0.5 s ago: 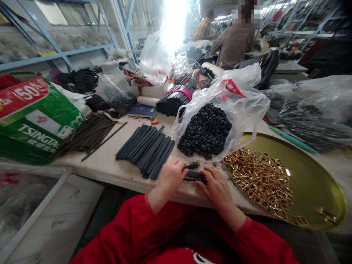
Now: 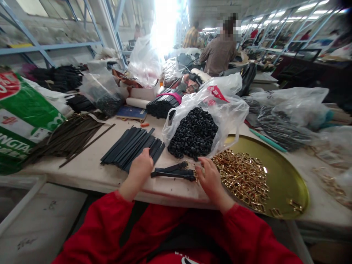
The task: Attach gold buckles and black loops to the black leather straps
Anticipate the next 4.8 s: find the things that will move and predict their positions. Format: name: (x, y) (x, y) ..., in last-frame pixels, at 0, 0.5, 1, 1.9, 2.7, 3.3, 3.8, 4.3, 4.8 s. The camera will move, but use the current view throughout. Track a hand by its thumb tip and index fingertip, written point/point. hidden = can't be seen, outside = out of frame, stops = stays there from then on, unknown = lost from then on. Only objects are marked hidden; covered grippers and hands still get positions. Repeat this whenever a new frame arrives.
black leather strap: (150, 144) (175, 196) (186, 184) (192, 185) (189, 190) (187, 176) (191, 184) (194, 187) (194, 191)
gold buckle: hidden hidden hidden hidden (222, 172) (197, 179) (199, 175) (196, 187) (190, 189)
small black loop: hidden (197, 158) (201, 170) (193, 184) hidden hidden hidden hidden hidden
left hand: (149, 157)/(149, 151) (186, 180)/(187, 181) (188, 183)/(189, 188) (191, 185)/(192, 180) (192, 190)/(191, 197) (195, 177)/(195, 181) (192, 184)/(194, 190) (195, 192)/(196, 192) (193, 192)/(189, 199)
right hand: (198, 166)/(197, 158) (197, 159)/(200, 160) (202, 169)/(204, 172) (193, 187)/(194, 173) (229, 178)/(228, 178) (195, 185)/(193, 176) (201, 177)/(198, 173) (200, 186)/(199, 187) (197, 193)/(198, 195)

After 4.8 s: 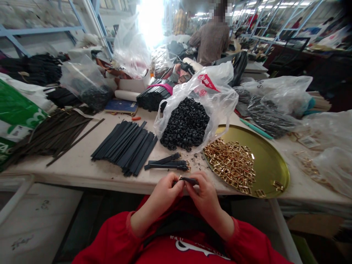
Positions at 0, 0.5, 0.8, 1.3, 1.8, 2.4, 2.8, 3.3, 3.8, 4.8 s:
black leather strap: (185, 180) (176, 172) (176, 167) (174, 171) (177, 173) (176, 180) (182, 182) (185, 190) (185, 197) (171, 166)
gold buckle: (181, 178) (188, 166) (187, 164) (184, 163) (183, 165) (182, 178) (188, 179) (190, 187) (193, 190) hidden
small black loop: hidden hidden (188, 148) (185, 164) (182, 170) (183, 184) (184, 182) (186, 190) (187, 196) hidden
left hand: (184, 181)/(180, 187) (180, 173)/(182, 171) (175, 168)/(175, 172) (179, 168)/(178, 175) (181, 175)/(183, 171) (180, 181)/(176, 175) (185, 185)/(184, 182) (186, 192)/(185, 189) (186, 200)/(190, 195) (167, 162)/(167, 160)
right hand: (187, 182)/(188, 183) (190, 153)/(188, 156) (188, 151)/(187, 151) (186, 166)/(187, 163) (184, 167)/(184, 164) (182, 181)/(180, 181) (185, 175)/(192, 177) (187, 186)/(190, 185) (190, 193)/(190, 194) (177, 171)/(176, 163)

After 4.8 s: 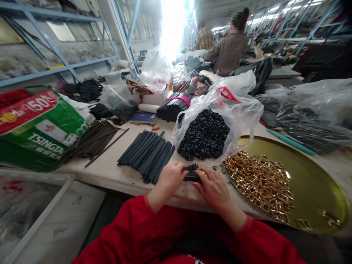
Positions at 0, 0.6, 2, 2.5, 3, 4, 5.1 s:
black leather strap: (190, 177) (181, 182) stops
black leather strap: hidden (172, 175) (202, 183) (204, 187) (191, 180) (203, 178) (203, 191)
gold buckle: hidden hidden hidden hidden (239, 163) (214, 177) (211, 185)
left hand: (186, 172)/(186, 170) (165, 166)/(167, 163) unknown
right hand: (196, 182)/(195, 174) (191, 182)/(194, 164) (206, 182)/(200, 176) (203, 190)/(202, 183) (237, 165)/(236, 166) (216, 179)/(215, 182) (213, 187)/(213, 186)

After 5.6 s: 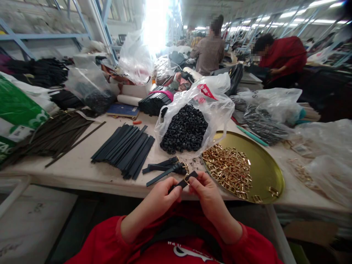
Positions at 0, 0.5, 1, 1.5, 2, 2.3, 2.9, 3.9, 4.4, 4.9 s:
black leather strap: (183, 183) (183, 182) (187, 184) (166, 171) (161, 188) (168, 192) (177, 187) (177, 185) (181, 188) (185, 201)
gold buckle: (186, 178) (181, 184) (182, 186) (179, 161) (175, 161) (182, 166) (186, 176) (182, 183) (192, 182) (196, 200)
small black loop: hidden hidden hidden (181, 151) (185, 153) (183, 170) (186, 178) (184, 187) (184, 187) (184, 193)
left hand: (180, 187)/(180, 195) (182, 187)/(181, 192) (184, 188)/(178, 195) (174, 167)/(173, 167) (172, 170)/(173, 170) (177, 171)/(179, 175) (182, 181)/(181, 187) (181, 187)/(176, 183) (184, 193)/(184, 189) (189, 207)/(190, 201)
right hand: (189, 180)/(191, 183) (189, 178)/(186, 184) (184, 187)/(187, 189) (183, 152)/(183, 152) (186, 156)/(185, 152) (185, 170)/(187, 170) (188, 175)/(188, 174) (188, 182)/(184, 184) (187, 180)/(193, 183) (187, 199)/(187, 203)

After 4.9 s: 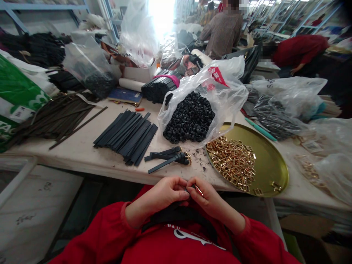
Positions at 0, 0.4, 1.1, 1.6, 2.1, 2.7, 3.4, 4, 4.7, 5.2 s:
black leather strap: (186, 189) (182, 185) (181, 182) (176, 181) (155, 194) (171, 177) (161, 151) stops
black leather strap: hidden hidden hidden hidden hidden hidden (147, 126) (139, 164) (172, 166) (180, 163)
gold buckle: (197, 189) (193, 182) (193, 186) (194, 177) (192, 175) (186, 177) (184, 148) hidden hidden hidden
small black loop: (185, 181) (184, 186) (186, 183) (183, 181) (181, 181) (176, 180) hidden hidden hidden hidden
small black loop: hidden hidden hidden hidden hidden hidden hidden (180, 141) (182, 161) (180, 163)
left hand: (190, 196)/(191, 189) (184, 191)/(182, 200) (182, 187)/(182, 197) (179, 184)/(176, 196) (179, 182)/(176, 182) (177, 182)/(174, 190) (151, 137)/(149, 135) (156, 142)/(153, 147) (173, 166)/(172, 173) (180, 168)/(182, 166)
right hand: (189, 187)/(188, 191) (188, 183)/(184, 183) (186, 186)/(179, 181) (186, 176)/(180, 172) (185, 172)/(178, 171) (179, 177)/(174, 172) (180, 143)/(178, 142) (180, 142)/(181, 143) (183, 161)/(182, 160) (183, 166)/(186, 154)

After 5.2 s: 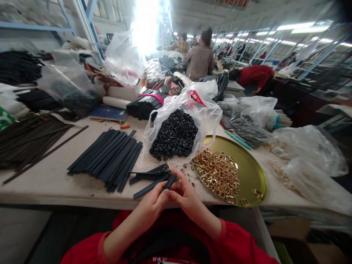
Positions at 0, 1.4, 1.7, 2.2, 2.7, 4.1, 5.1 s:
black leather strap: (168, 185) (167, 185) (171, 188) (169, 188) (171, 189) (161, 181) (162, 186)
gold buckle: hidden (170, 180) (168, 188) (165, 192) (167, 192) (174, 174) (171, 179)
small black loop: hidden hidden hidden hidden hidden (182, 158) (171, 183)
left hand: (168, 191)/(170, 187) (166, 189)/(168, 198) (168, 197)/(172, 203) (170, 196)/(168, 201) (172, 196)/(169, 201) (166, 183)/(166, 187) (170, 186)/(170, 193)
right hand: (172, 188)/(174, 173) (180, 179)/(177, 176) (173, 190)/(171, 184) (171, 189)/(172, 197) (175, 186)/(176, 192) (182, 161)/(181, 166) (173, 182)/(175, 180)

